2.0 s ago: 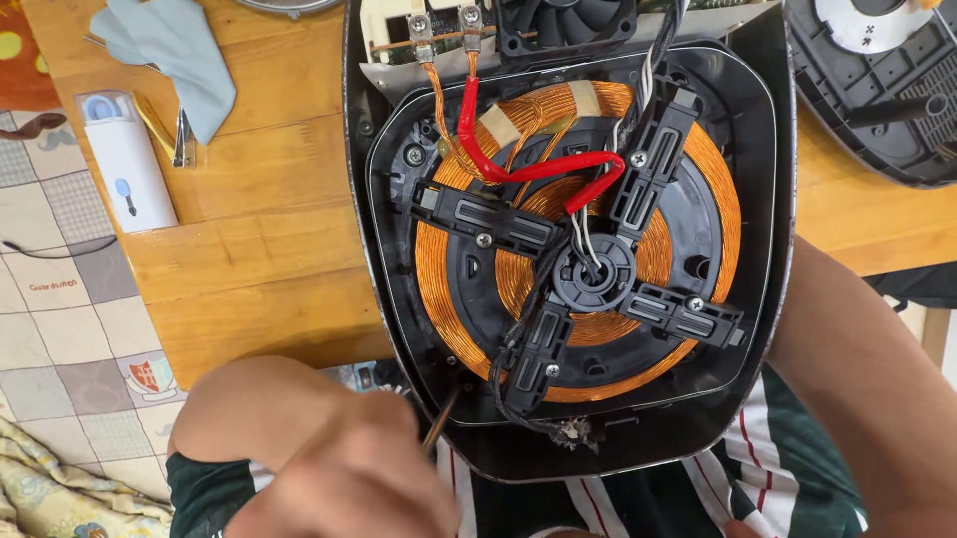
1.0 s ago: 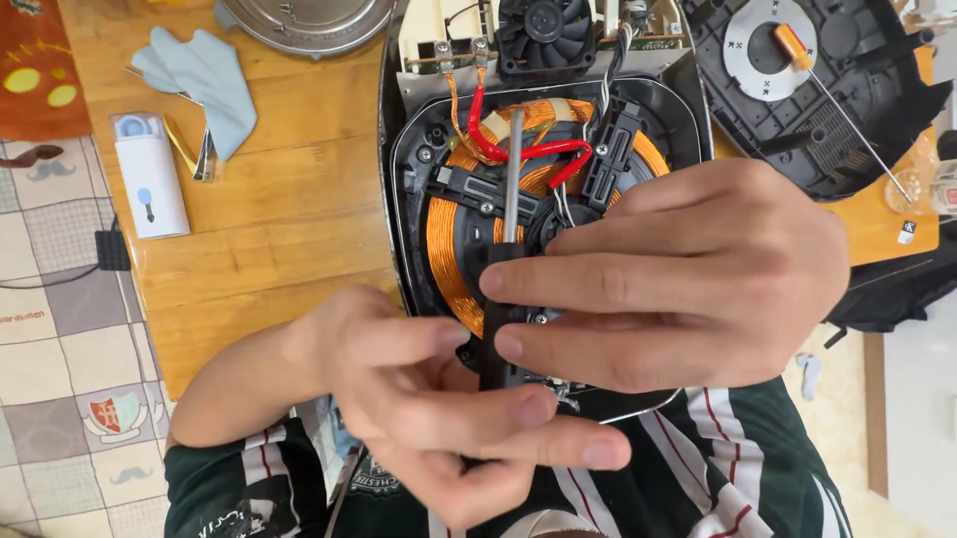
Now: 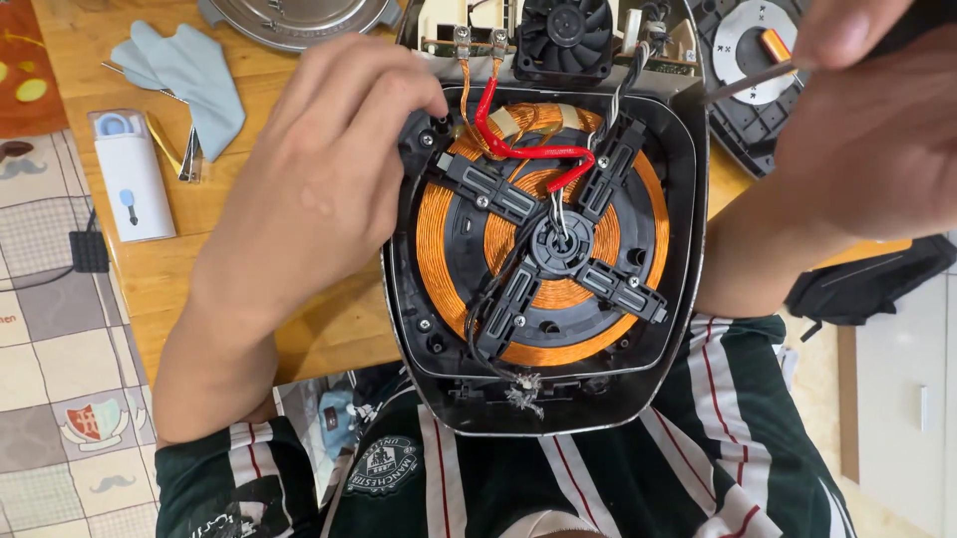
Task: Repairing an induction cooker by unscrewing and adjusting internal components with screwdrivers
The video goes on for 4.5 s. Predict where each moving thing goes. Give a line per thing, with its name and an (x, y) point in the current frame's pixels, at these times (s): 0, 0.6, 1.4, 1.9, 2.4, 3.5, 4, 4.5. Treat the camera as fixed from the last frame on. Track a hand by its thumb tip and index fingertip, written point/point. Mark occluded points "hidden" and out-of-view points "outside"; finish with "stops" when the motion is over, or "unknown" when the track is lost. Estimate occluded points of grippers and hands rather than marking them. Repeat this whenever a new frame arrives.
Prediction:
black-handled screwdriver: (860, 45) (829, 70) (827, 78) (789, 91) (798, 89) (794, 83) (783, 91) (796, 83)
opened induction cooker with copper coil: (550, 221) (571, 209) (567, 214) (566, 216) (562, 219) stops
left hand: (357, 142)/(428, 113) (391, 153)/(435, 130) (541, 135)/(544, 164) (539, 132)/(558, 160) (542, 131)/(560, 157) (538, 133)/(547, 162) (540, 142)/(554, 157) (539, 136)/(559, 160)
right hand: outside/(842, 14) outside/(818, 29) (928, 85)/(864, 108) (835, 83)/(888, 16) (880, 66)/(884, 37) (938, 92)/(718, 67) (945, 52)/(764, 75) outside/(798, 3)

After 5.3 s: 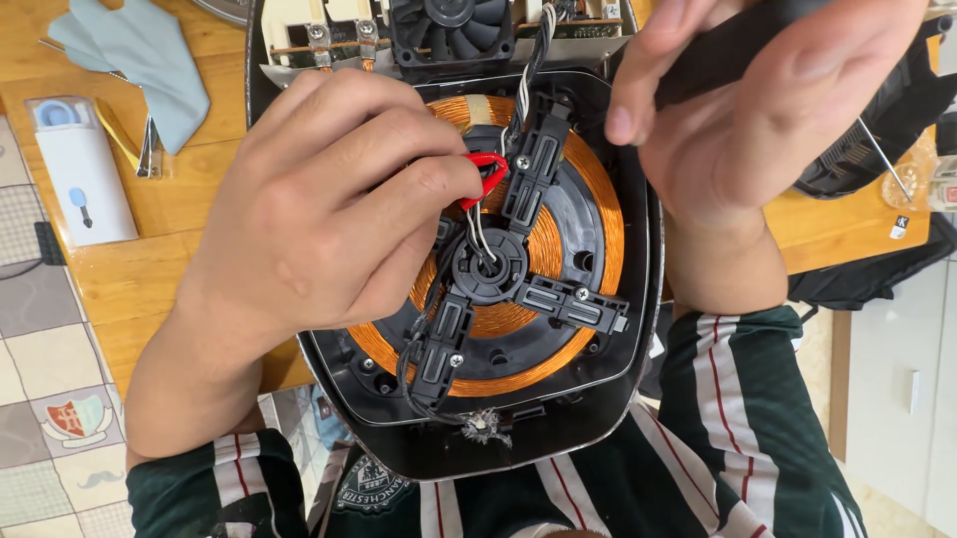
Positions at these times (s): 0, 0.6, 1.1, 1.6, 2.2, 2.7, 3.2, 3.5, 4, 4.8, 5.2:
right hand: (796, 34)/outside (887, 40)/(670, 29) (800, 34)/outside (791, 29)/(784, 37) (916, 5)/(668, 28) (885, 14)/outside outside/(676, 22) (845, 1)/outside outside outside (818, 24)/(812, 27)

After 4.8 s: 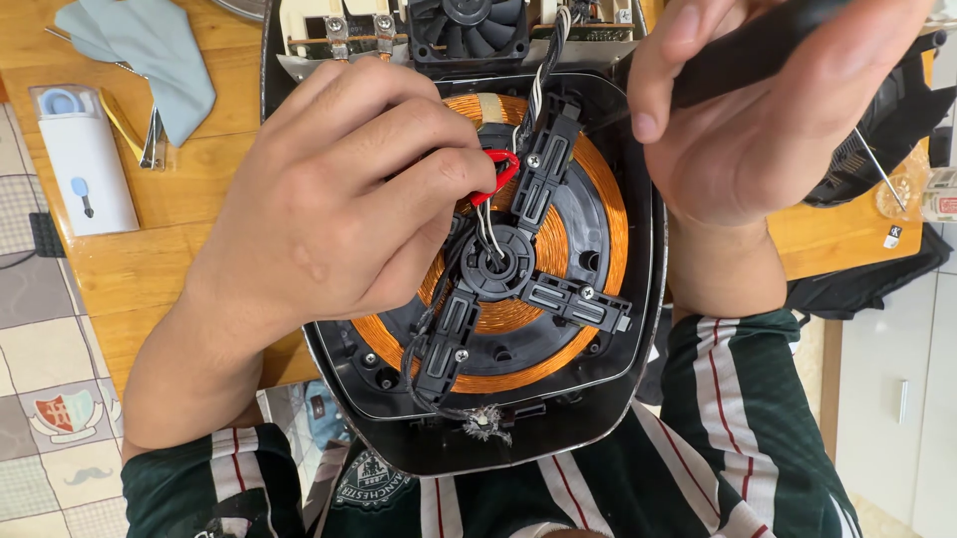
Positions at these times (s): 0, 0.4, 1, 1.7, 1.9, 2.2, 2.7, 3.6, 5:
black-handled screwdriver: (730, 60) (722, 56) (731, 49) (740, 54) (741, 65) (747, 50) (747, 48) (744, 40) (739, 55)
left hand: (438, 156)/(473, 175) (445, 149)/(469, 175) (448, 152)/(473, 172) (446, 154)/(472, 174) (443, 151)/(471, 174) (442, 151)/(473, 172) (455, 158)/(472, 173) stops
right hand: (914, 7)/outside (824, 33)/(818, 36) (809, 27)/outside (897, 0)/(728, 19) (852, 28)/(810, 16) outside/(735, 8) (922, 0)/(745, 9) outside (863, 10)/(716, 14)

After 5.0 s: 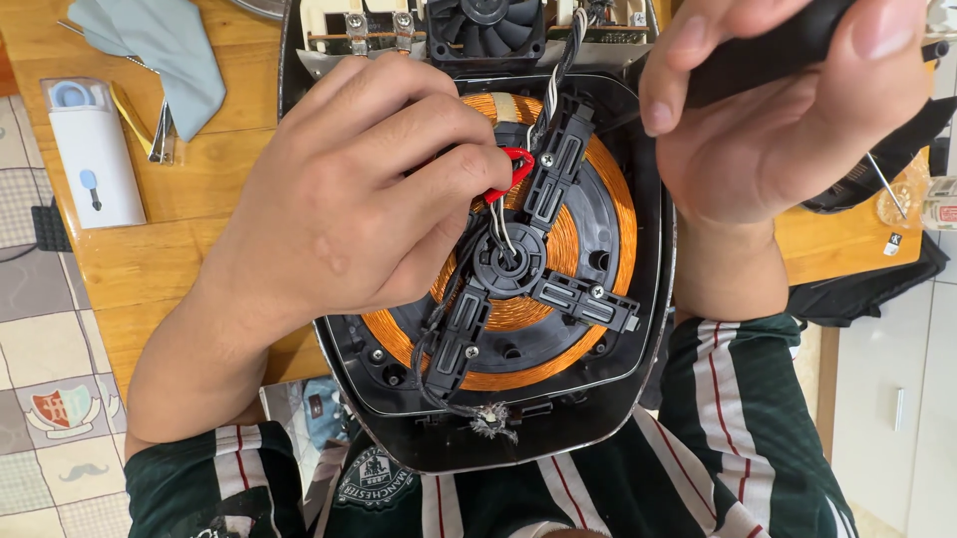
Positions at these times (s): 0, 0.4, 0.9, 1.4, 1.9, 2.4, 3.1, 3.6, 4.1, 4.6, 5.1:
black-handled screwdriver: (748, 63) (755, 69) (750, 67) (757, 60) (756, 71) (754, 91) (733, 93) (763, 65) (757, 48) stops
right hand: (870, 22)/(725, 23) (926, 41)/(734, 1) (917, 35)/(753, 14) (921, 23)/(752, 1) (929, 26)/(755, 43) (862, 42)/(773, 53) (783, 29)/(789, 59) (927, 15)/(772, 16) (910, 5)/outside (934, 7)/outside outside/(712, 19)

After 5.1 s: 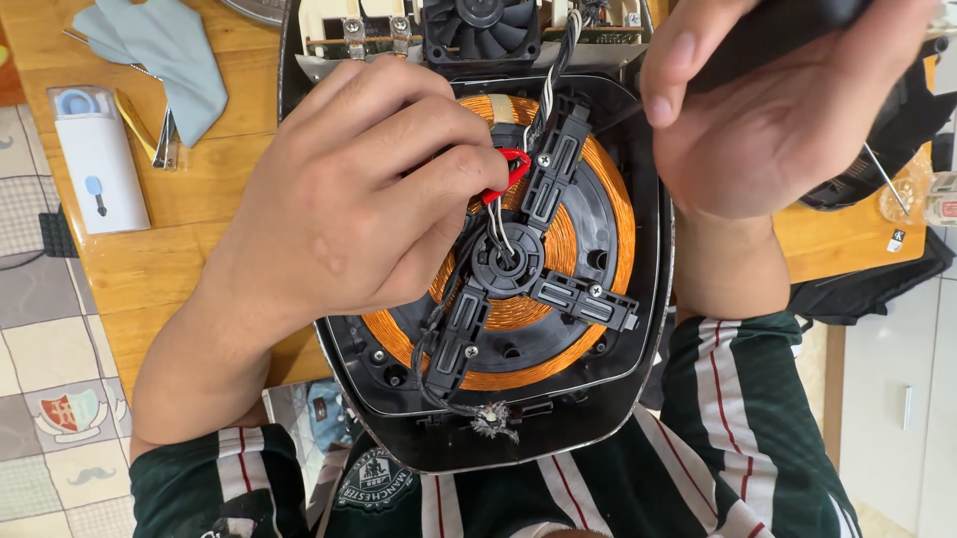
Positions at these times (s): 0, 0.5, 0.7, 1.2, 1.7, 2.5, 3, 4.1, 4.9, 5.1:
black-handled screwdriver: (751, 42) (743, 44) (734, 53) (746, 49) (753, 42) (740, 63) (746, 62) (739, 60) (745, 53) (745, 52)
right hand: outside/(705, 18) outside/(703, 40) (830, 5)/outside (914, 2)/(728, 13) (926, 8)/(715, 40) (848, 21)/outside (835, 43)/(839, 44) (839, 23)/outside (878, 8)/outside (865, 4)/outside

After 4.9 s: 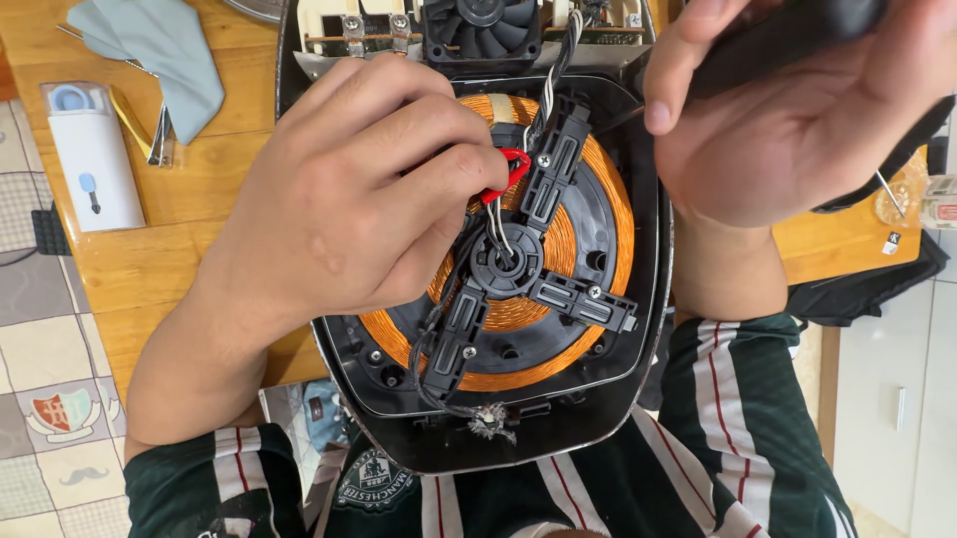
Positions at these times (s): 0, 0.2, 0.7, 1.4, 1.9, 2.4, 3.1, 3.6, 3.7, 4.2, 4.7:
right hand: (883, 7)/outside (869, 3)/outside (915, 0)/outside (833, 34)/(831, 29) (849, 15)/outside (851, 10)/outside (853, 13)/outside (862, 14)/outside (872, 22)/outside (827, 21)/outside (849, 20)/outside

